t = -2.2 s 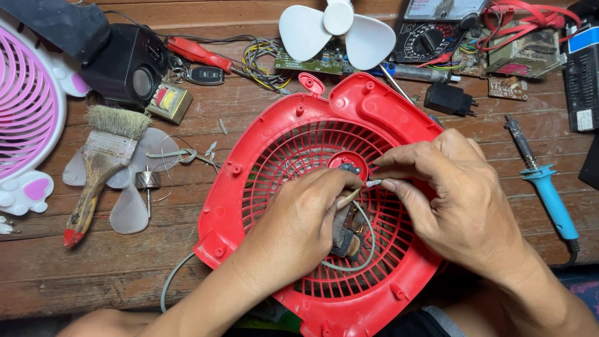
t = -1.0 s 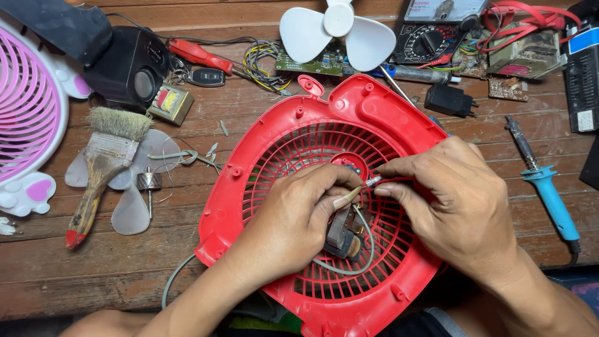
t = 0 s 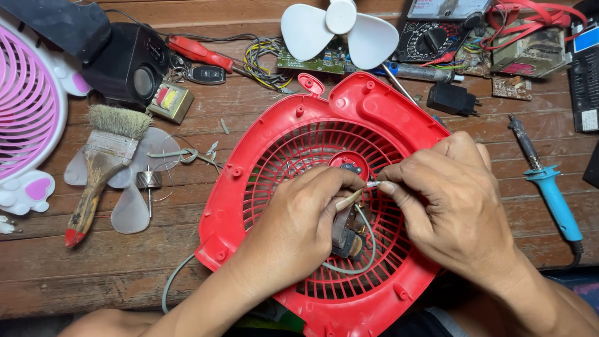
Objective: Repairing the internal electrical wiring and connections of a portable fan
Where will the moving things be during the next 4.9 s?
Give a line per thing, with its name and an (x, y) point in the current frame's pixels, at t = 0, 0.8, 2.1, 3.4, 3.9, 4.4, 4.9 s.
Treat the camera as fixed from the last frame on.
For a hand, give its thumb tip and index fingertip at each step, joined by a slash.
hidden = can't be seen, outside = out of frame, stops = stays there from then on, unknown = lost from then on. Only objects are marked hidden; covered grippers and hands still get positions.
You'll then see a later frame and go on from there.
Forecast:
grey power cord with stripped wire ends: (373, 242) (372, 241) (372, 245) (348, 276) stops
left hand: (341, 200)/(359, 188) (342, 202)/(365, 187) (347, 193)/(343, 178) (317, 178)/(323, 183) (315, 169)/(311, 195) (318, 171)/(316, 199) (320, 178)/(315, 201)
right hand: (383, 181)/(384, 182) (383, 179)/(383, 176) (365, 189)/(373, 176) (329, 195)/(333, 191) (324, 199)/(324, 193) (321, 207)/(327, 183) (333, 196)/(340, 179)

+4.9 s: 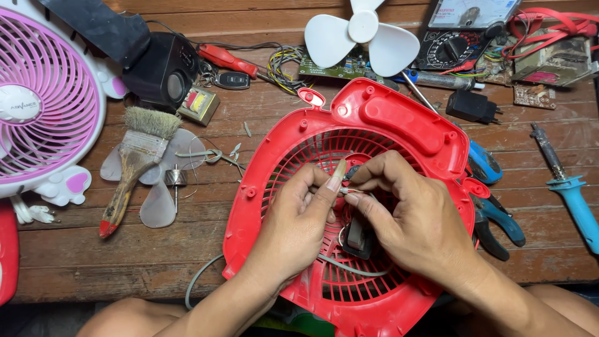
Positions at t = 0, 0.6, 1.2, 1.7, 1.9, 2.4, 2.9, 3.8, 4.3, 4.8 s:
left hand: (339, 179)/(334, 202) (335, 170)/(340, 203) (338, 175)/(329, 204) (338, 176)/(328, 200) (338, 176)/(333, 196) (335, 182)/(334, 193) (337, 186)/(333, 197) (327, 175)/(325, 197) (328, 181)/(340, 183) (318, 166)/(329, 185)
right hand: (352, 197)/(359, 181) (359, 194)/(360, 186) (358, 193)/(361, 186) (360, 193)/(359, 185) (363, 195)/(360, 186) (359, 199)/(362, 180) (358, 202)/(361, 181) (365, 198)/(367, 194) (363, 201)/(365, 196) (359, 202)/(361, 205)

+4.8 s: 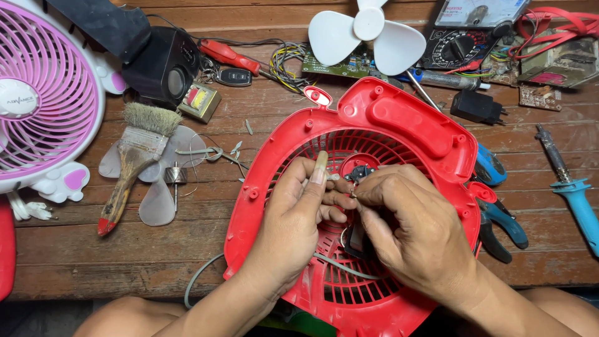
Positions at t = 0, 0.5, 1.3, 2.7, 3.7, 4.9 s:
left hand: (320, 165)/(331, 184) (336, 182)/(342, 196) (334, 180)/(342, 192) (336, 182)/(336, 192) (338, 189)/(339, 198) (330, 178)/(325, 191)
right hand: (362, 202)/(364, 205) (360, 198)/(364, 202) (363, 198)/(364, 202) (362, 197)/(365, 198) (364, 205)/(370, 193) (358, 195)/(373, 162)

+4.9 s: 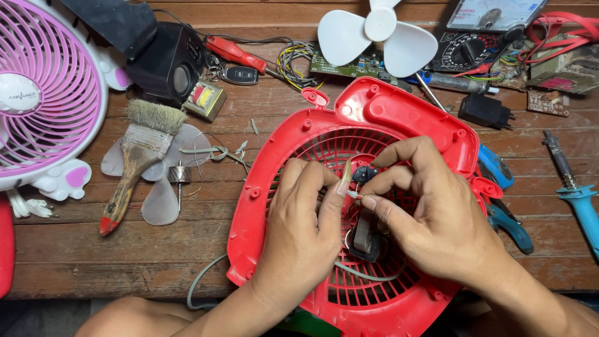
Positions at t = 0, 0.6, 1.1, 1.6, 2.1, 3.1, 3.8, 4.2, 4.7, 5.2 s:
left hand: (340, 182)/(335, 195) (342, 186)/(339, 197) (347, 192)/(343, 200) (337, 182)/(336, 194) (339, 184)/(337, 198) (344, 181)/(334, 202) (343, 182)/(337, 201) (343, 181)/(336, 203) (346, 177)/(335, 208) (346, 188)/(341, 203)
right hand: (367, 200)/(384, 167) (369, 204)/(381, 172) (368, 202)/(382, 171) (364, 203)/(372, 165) (363, 197)/(363, 199) (361, 200)/(360, 199) (364, 200)/(366, 199) stops

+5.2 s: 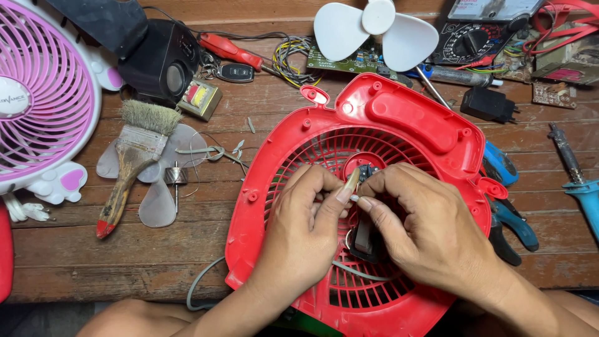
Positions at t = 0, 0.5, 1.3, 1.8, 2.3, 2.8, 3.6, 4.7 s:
left hand: (345, 188)/(341, 204) (329, 174)/(343, 190) (345, 189)/(341, 204) (337, 181)/(346, 198) (345, 185)/(345, 200) (345, 191)/(347, 196) (352, 179)/(378, 175) (356, 191)/(361, 199)
right hand: (363, 200)/(367, 202) (366, 199)/(367, 200) (361, 204)/(365, 207) (370, 196)/(367, 194) (362, 200)/(366, 197) (358, 201)/(362, 199) (366, 197)/(372, 190) (374, 203)/(373, 197)

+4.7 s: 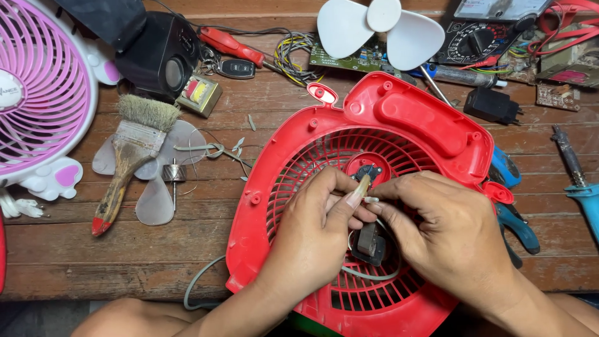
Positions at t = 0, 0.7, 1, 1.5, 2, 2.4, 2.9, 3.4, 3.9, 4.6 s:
red plastic fan housing: (358, 215) (362, 208) (360, 212) (361, 213) (366, 205) (365, 204) (363, 207) (363, 207) (365, 215) (363, 214)
grey power cord with stripped wire ends: (379, 278) (399, 253) (402, 254) (405, 257) (416, 245) (415, 244) (406, 261) (411, 250) (416, 246) (415, 246)
small metal fan motor: (370, 244) (377, 242) (377, 247) (381, 254) (400, 241) (395, 237) stops
left hand: (357, 192)/(362, 199) (359, 194)/(361, 198) (356, 193)/(366, 194) (368, 185)/(362, 194) (378, 181)/(379, 194) (377, 176)/(379, 193) (379, 180)/(382, 195) (370, 179)/(368, 194) (377, 189)/(377, 203) (376, 189)/(376, 203)
right hand: (376, 204)/(375, 198) (393, 208)/(383, 194) (387, 195)/(393, 193) (388, 197)/(391, 189) (400, 187)/(405, 190) (400, 188)/(399, 189) (399, 187)/(409, 197) (388, 206)/(388, 181) (405, 195)/(401, 191) (403, 197)/(398, 185)

